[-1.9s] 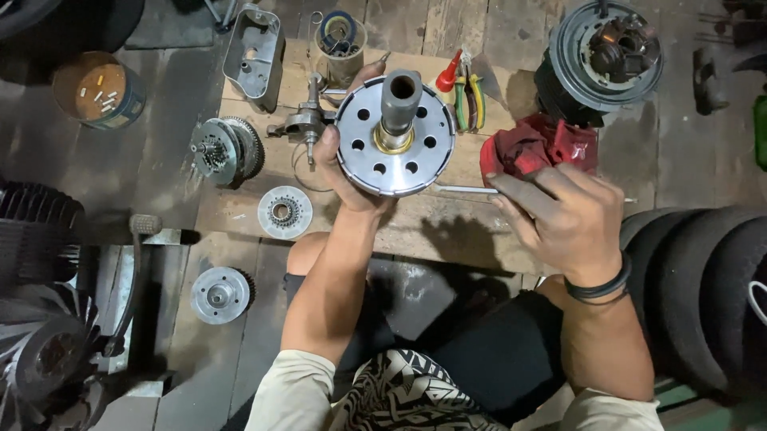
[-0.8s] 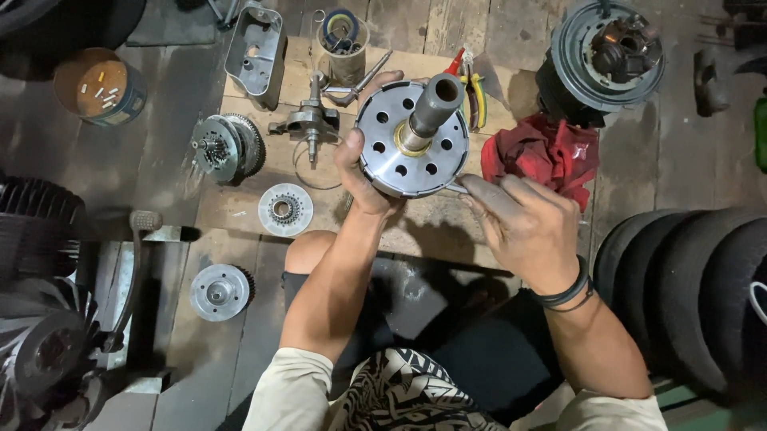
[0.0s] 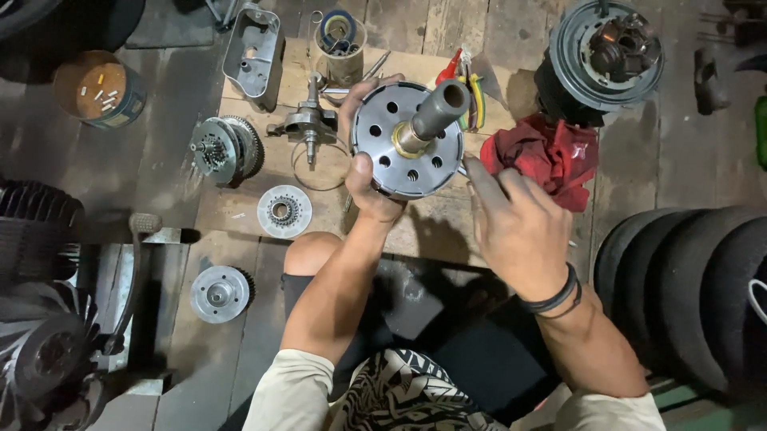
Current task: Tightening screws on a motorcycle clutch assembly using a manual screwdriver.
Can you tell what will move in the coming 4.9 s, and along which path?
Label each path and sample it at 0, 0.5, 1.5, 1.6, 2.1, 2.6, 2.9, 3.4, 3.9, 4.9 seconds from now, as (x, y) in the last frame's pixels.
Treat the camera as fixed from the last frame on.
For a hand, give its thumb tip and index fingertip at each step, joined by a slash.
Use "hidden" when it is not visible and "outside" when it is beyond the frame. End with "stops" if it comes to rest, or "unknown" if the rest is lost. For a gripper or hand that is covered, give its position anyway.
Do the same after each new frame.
round metal clutch assembly with central shaft tool: (407, 140) (404, 136) (397, 149) (403, 154) (406, 150) (407, 150) (406, 148) (414, 139) (420, 166) (460, 165)
thin metal screwdriver: (465, 172) (469, 171) (475, 177) (474, 178) (474, 175) (474, 178) (478, 168) (482, 164) (495, 197) hidden
left hand: (363, 158)/(371, 87) (360, 151)/(367, 85) (332, 146)/(385, 77) (340, 153)/(395, 81) (349, 144)/(406, 91) (345, 117)/(386, 91) (353, 157)/(387, 79) (377, 108)/(389, 91) (428, 132)/(424, 113) (444, 173)/(443, 144)
right hand: (484, 191)/(474, 160) (485, 194)/(478, 163) (496, 192)/(487, 181) (492, 189)/(480, 177) (493, 185)/(481, 175) (493, 190)/(487, 180) (494, 189)/(488, 176) (488, 175)/(489, 167) (504, 148)/(517, 115) (499, 186)/(509, 180)

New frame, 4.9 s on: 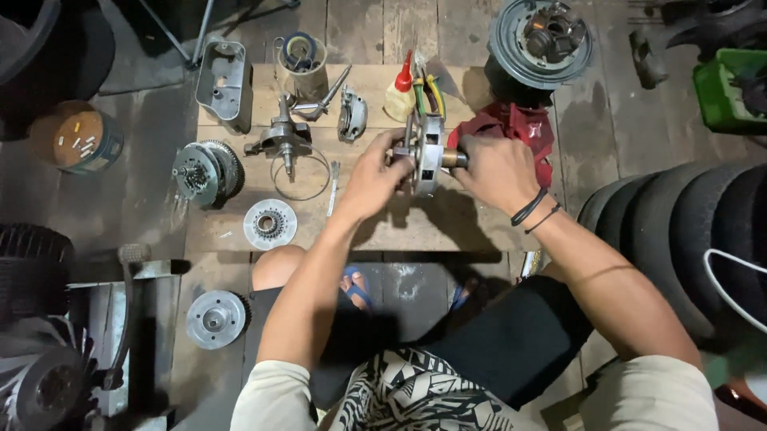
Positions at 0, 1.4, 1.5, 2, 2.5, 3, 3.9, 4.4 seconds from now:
round metal clutch assembly with central shaft tool: (428, 156) (413, 166) (427, 189) (416, 167) (412, 157) (405, 161) (433, 205) (413, 165)
left hand: (413, 162)/(408, 137) (383, 140)/(389, 155) (407, 184)/(405, 177) (400, 144)/(404, 158) (386, 134)/(397, 152) (392, 133)/(401, 158) (420, 203)/(421, 198) (376, 144)/(385, 140)
right hand: (467, 171)/(475, 164) (450, 159)/(459, 162) (442, 208)/(468, 207) (451, 172)/(457, 164) (450, 139)/(459, 154) (445, 136)/(454, 153) (456, 218)/(475, 216) (462, 155)/(466, 152)

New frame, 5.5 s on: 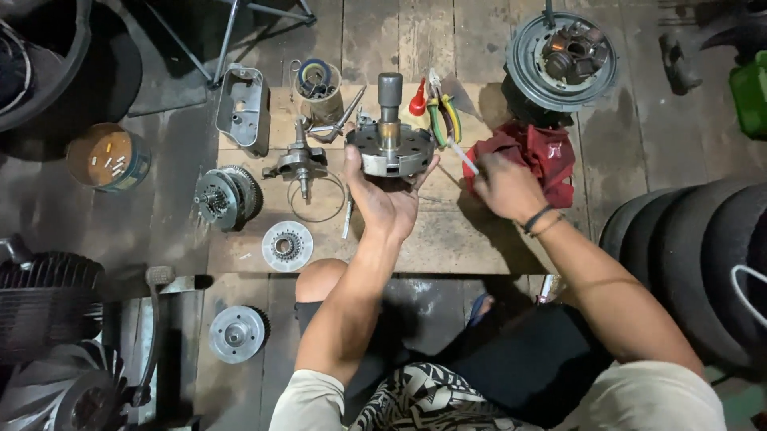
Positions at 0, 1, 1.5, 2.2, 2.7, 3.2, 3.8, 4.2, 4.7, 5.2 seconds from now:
round metal clutch assembly with central shaft tool: (389, 148) (375, 130) (361, 136) (390, 136) (401, 142) (387, 142) (366, 143) (370, 142) (371, 149) (390, 155)
thin metal screwdriver: (471, 164) (468, 178) (453, 174) (447, 170) (449, 173) (447, 168) (443, 169) (473, 158) (468, 175) (452, 180)
left hand: (349, 144)/(378, 129) (324, 153)/(309, 93) (317, 153)/(290, 105) (341, 136)/(338, 95) (359, 139)/(362, 96) (358, 165)/(335, 111) (331, 160)/(318, 113) (315, 139)/(346, 104) (318, 139)/(363, 91) (339, 147)/(380, 92)
right hand: (477, 182)/(481, 169) (488, 191)/(484, 182) (475, 189)/(470, 180) (466, 183)/(459, 177) (471, 184)/(460, 180) (465, 182)/(455, 173) (459, 185)/(452, 179) (497, 172)/(489, 166) (492, 184)/(486, 169) (465, 192)/(462, 175)

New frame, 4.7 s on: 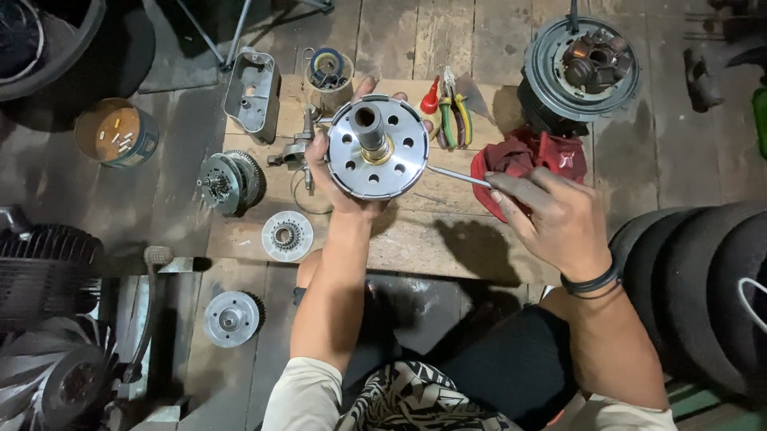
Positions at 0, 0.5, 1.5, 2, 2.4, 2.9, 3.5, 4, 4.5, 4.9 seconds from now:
round metal clutch assembly with central shaft tool: (376, 147) (396, 156) (423, 127) (425, 131) (405, 142) (401, 153) (372, 133) (385, 144) (402, 158) (407, 159)
thin metal screwdriver: (475, 181) (457, 185) (469, 159) (470, 169) (471, 179) (460, 173) (473, 176) (481, 183) (461, 187) (468, 188)
left hand: (323, 134)/(372, 87) (344, 144)/(390, 90) (434, 138)/(374, 118) (426, 157)/(396, 108) (421, 186)/(349, 106) (443, 197)/(346, 132) (356, 154)/(340, 117) (328, 139)/(373, 95) (346, 157)/(375, 91) (345, 139)/(401, 113)
right hand: (499, 192)/(494, 177) (469, 198)/(468, 180) (490, 170)/(480, 169) (501, 179)/(479, 172) (492, 194)/(483, 186) (473, 182)/(464, 177) (494, 190)/(494, 188) (509, 193)/(502, 191) (483, 202)/(473, 193) (496, 200)/(487, 194)

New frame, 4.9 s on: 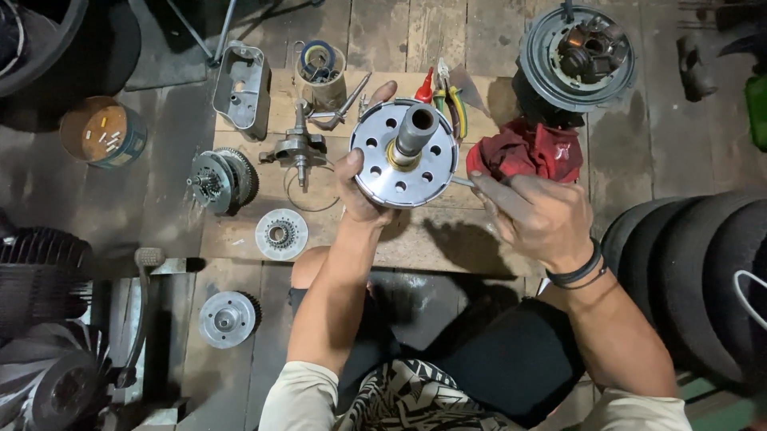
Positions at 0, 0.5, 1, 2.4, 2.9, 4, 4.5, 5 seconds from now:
round metal clutch assembly with central shaft tool: (403, 153) (399, 149) (406, 146) (384, 140) (385, 141) (386, 217) (405, 205) (434, 147)
thin metal screwdriver: (465, 182) (467, 171) (464, 165) (481, 190) (504, 141) hidden hidden (483, 177)
left hand: (338, 133)/(395, 106) (343, 155)/(365, 93) (371, 161)/(360, 97) (332, 137)/(373, 112) (333, 123)/(373, 106) (331, 203)/(423, 139) (378, 191)/(433, 137) (370, 161)/(380, 103)
right hand: (494, 194)/(484, 188) (488, 185)/(482, 184) (474, 174)/(471, 170) (505, 216)/(496, 187) (501, 157)/(505, 136) (410, 274)/(458, 234) (438, 222)/(439, 169) (468, 170)/(467, 144)

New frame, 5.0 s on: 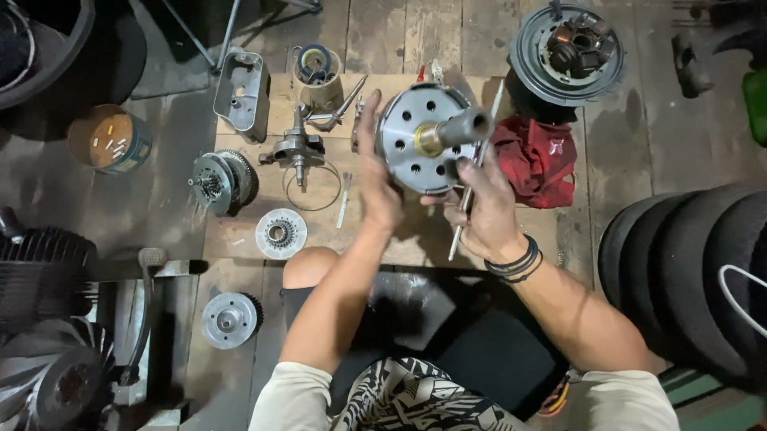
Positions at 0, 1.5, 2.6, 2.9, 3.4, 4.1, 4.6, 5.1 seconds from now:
round metal clutch assembly with central shaft tool: (428, 139) (397, 123) (404, 127) (399, 128) (402, 129) (397, 131) (394, 133) (361, 126)
thin metal screwdriver: (477, 168) (475, 174) (458, 162) (455, 159) (457, 159) (449, 149) (444, 148) (471, 165)
left hand: (364, 153)/(375, 97) (352, 110)/(384, 96) (368, 132)/(381, 113) (362, 128)/(379, 109) (365, 130)/(380, 112) (375, 152)/(357, 121) (364, 150)/(349, 122) (307, 123)/(333, 109)
right hand: (462, 161)/(460, 136) (495, 189)/(478, 174) (473, 183)/(460, 158) (472, 180)/(456, 158) (475, 179)/(461, 160) (457, 164)/(446, 144) (458, 174)/(446, 152) (479, 179)/(483, 167)

